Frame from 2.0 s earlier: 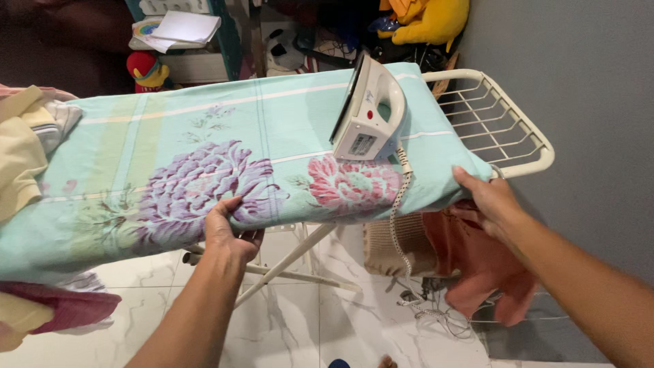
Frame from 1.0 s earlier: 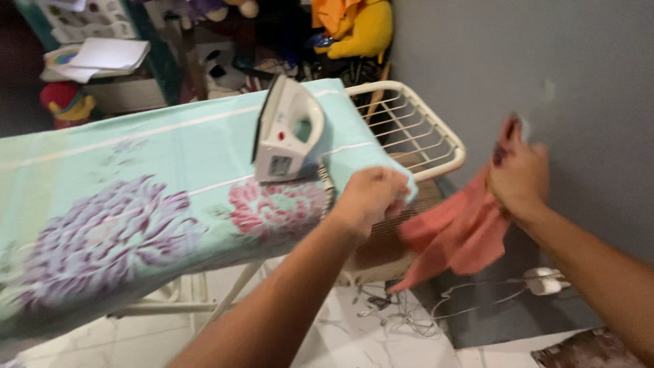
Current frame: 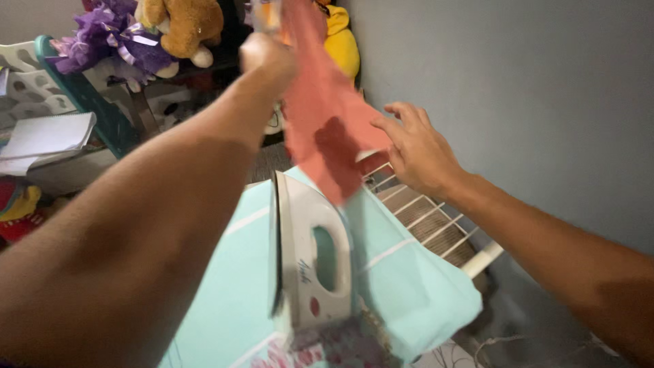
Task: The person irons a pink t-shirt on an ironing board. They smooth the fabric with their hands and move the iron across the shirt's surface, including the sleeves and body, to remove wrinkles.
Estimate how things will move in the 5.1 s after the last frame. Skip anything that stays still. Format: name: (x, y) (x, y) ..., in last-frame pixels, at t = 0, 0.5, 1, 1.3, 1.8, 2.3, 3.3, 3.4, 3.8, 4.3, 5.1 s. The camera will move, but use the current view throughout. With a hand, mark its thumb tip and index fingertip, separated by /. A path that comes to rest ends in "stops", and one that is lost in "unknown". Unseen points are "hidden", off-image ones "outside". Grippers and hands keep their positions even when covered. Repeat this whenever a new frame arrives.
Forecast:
coral garment on a hanger: (322, 118) (265, 157) (261, 144) (276, 133) (309, 155) (318, 145) hidden hidden hidden hidden hidden
left hand: (290, 53)/(288, 53) (259, 120)/(260, 120) (304, 137)/(304, 137) (313, 146)/(312, 148) (324, 158)/(330, 163) (275, 107)/(284, 102) outside outside outside (106, 340)/(26, 348) outside
right hand: (395, 149)/(376, 122) (391, 152)/(372, 137) (398, 166)/(379, 149) (400, 169)/(381, 154) (397, 168)/(380, 152) (349, 123)/(332, 109) outside outside outside (210, 223)/(194, 244) (201, 155)/(203, 144)

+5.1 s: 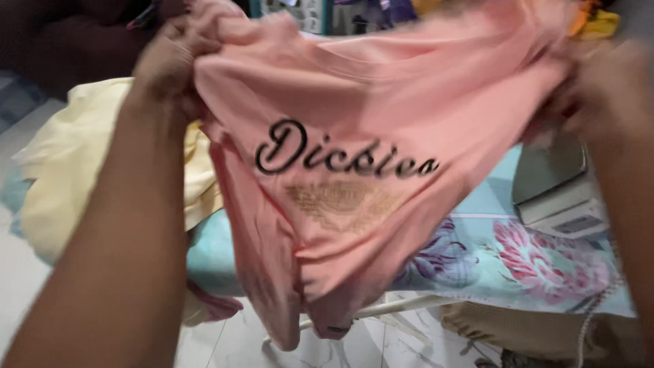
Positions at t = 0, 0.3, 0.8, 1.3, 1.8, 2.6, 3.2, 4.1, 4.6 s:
white and blue clothes iron: (557, 192) (557, 192) (557, 192) (557, 192) (555, 174) (644, 195) outside (580, 170) (548, 150)
pink Dickies t-shirt: (347, 164) (351, 181) (358, 196) (389, 219) (384, 215) (330, 203) (361, 218) (357, 230) (366, 215)
left hand: (222, 41)/(220, 18) (257, 121)/(254, 100) (266, 165)/(269, 172) (265, 227)/(257, 247) (352, 185)/(346, 178) (493, 173)/(491, 157) (424, 144)/(433, 131) (401, 123)/(402, 116) (472, 159)/(485, 150)
right hand: (473, 82)/(470, 78) (489, 90)/(493, 74) (451, 178)/(431, 180) (545, 262)/(557, 264) (579, 173)/(577, 179) (640, 210)/(647, 201) (650, 198)/outside (557, 182)/(563, 161) (523, 136)/(539, 129)

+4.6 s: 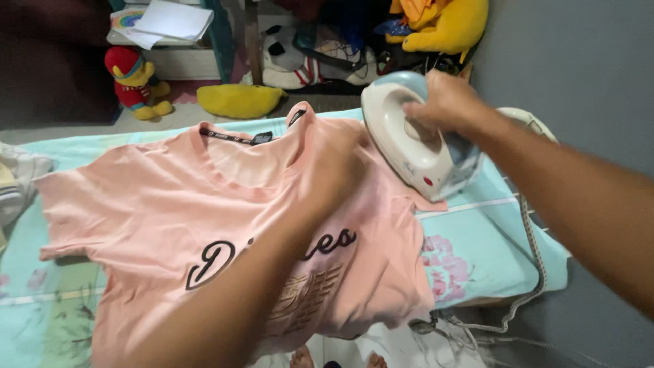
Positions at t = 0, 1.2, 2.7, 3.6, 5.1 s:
white and blue clothes iron: (419, 138) (421, 153) (414, 182) (430, 179) (375, 165)
left hand: (357, 148)/(368, 137) (375, 190)/(377, 189) (289, 123)/(282, 120) (305, 151)/(296, 126) (300, 128)/(303, 126)
right hand: (407, 112)/(423, 102) (423, 136)/(427, 130) (428, 174)/(422, 155) (446, 163)/(441, 142) (400, 148)/(401, 129)

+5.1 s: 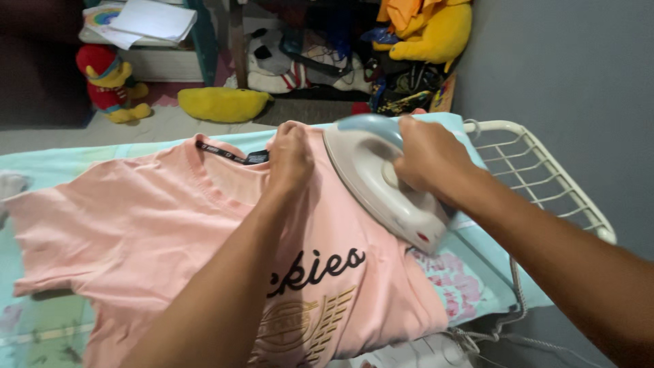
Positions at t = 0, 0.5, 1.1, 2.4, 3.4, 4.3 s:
white and blue clothes iron: (386, 182) (416, 176) (444, 226) (483, 163) (380, 150) (396, 145)
pink Dickies t-shirt: (255, 256) (242, 249) (245, 259) (258, 251) (301, 248) (311, 241)
left hand: (301, 136)/(304, 134) (343, 161)/(342, 132) (334, 178)/(332, 158) (416, 224)/(418, 208) (168, 208)/(109, 189) (221, 267)/(175, 262)
right hand: (406, 161)/(407, 142) (438, 159)/(429, 124) (471, 211)/(473, 188) (502, 163)/(495, 143) (382, 107)/(407, 124) (470, 242)/(469, 246)

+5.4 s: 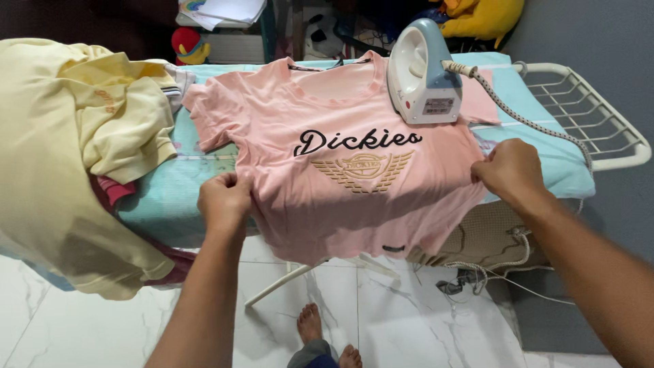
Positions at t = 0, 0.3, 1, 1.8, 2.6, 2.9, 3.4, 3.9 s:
white and blue clothes iron: (423, 75) (423, 75) (423, 75) (416, 146) (409, 156) (366, 133) (351, 148) (325, 148)
pink Dickies t-shirt: (353, 158) (352, 159) (345, 161) (328, 157) (336, 165) (335, 164) (346, 160) (351, 146)
left hand: (245, 177)/(244, 183) (228, 168)/(226, 177) (243, 165)/(235, 165) (256, 107)/(251, 99) (262, 119)/(259, 108) (241, 146)/(195, 136) (245, 150)/(246, 150) (226, 92)/(220, 77)
right hand: (473, 172)/(488, 175) (498, 166)/(504, 175) (465, 148)/(470, 150) (425, 132)/(432, 98) (405, 143)/(406, 105) (376, 113)/(363, 82) (356, 131)/(353, 125) (326, 134)/(333, 131)

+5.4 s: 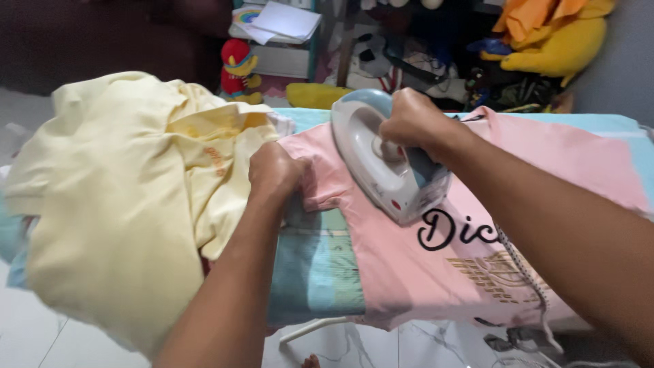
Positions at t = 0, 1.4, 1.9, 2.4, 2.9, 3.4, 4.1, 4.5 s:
white and blue clothes iron: (386, 155) (369, 177) (376, 178) (591, 255) (547, 237) (432, 190) (469, 244) (468, 249)
pink Dickies t-shirt: (450, 220) (458, 229) (470, 236) (446, 220) (446, 220) (488, 243) (491, 248) (500, 264)
left hand: (308, 163)/(283, 162) (299, 192)/(278, 181) (303, 185)/(284, 164) (433, 210)/(406, 168) (419, 201)/(391, 159) (333, 205)/(323, 211) (337, 234)/(324, 233) (333, 256)/(317, 252)
right hand: (394, 140)/(395, 133) (350, 162)/(354, 147) (365, 181)/(367, 144) (578, 252)/(594, 227) (533, 217)/(539, 213) (422, 174)/(418, 157) (462, 237)/(457, 216) (464, 246)/(460, 221)

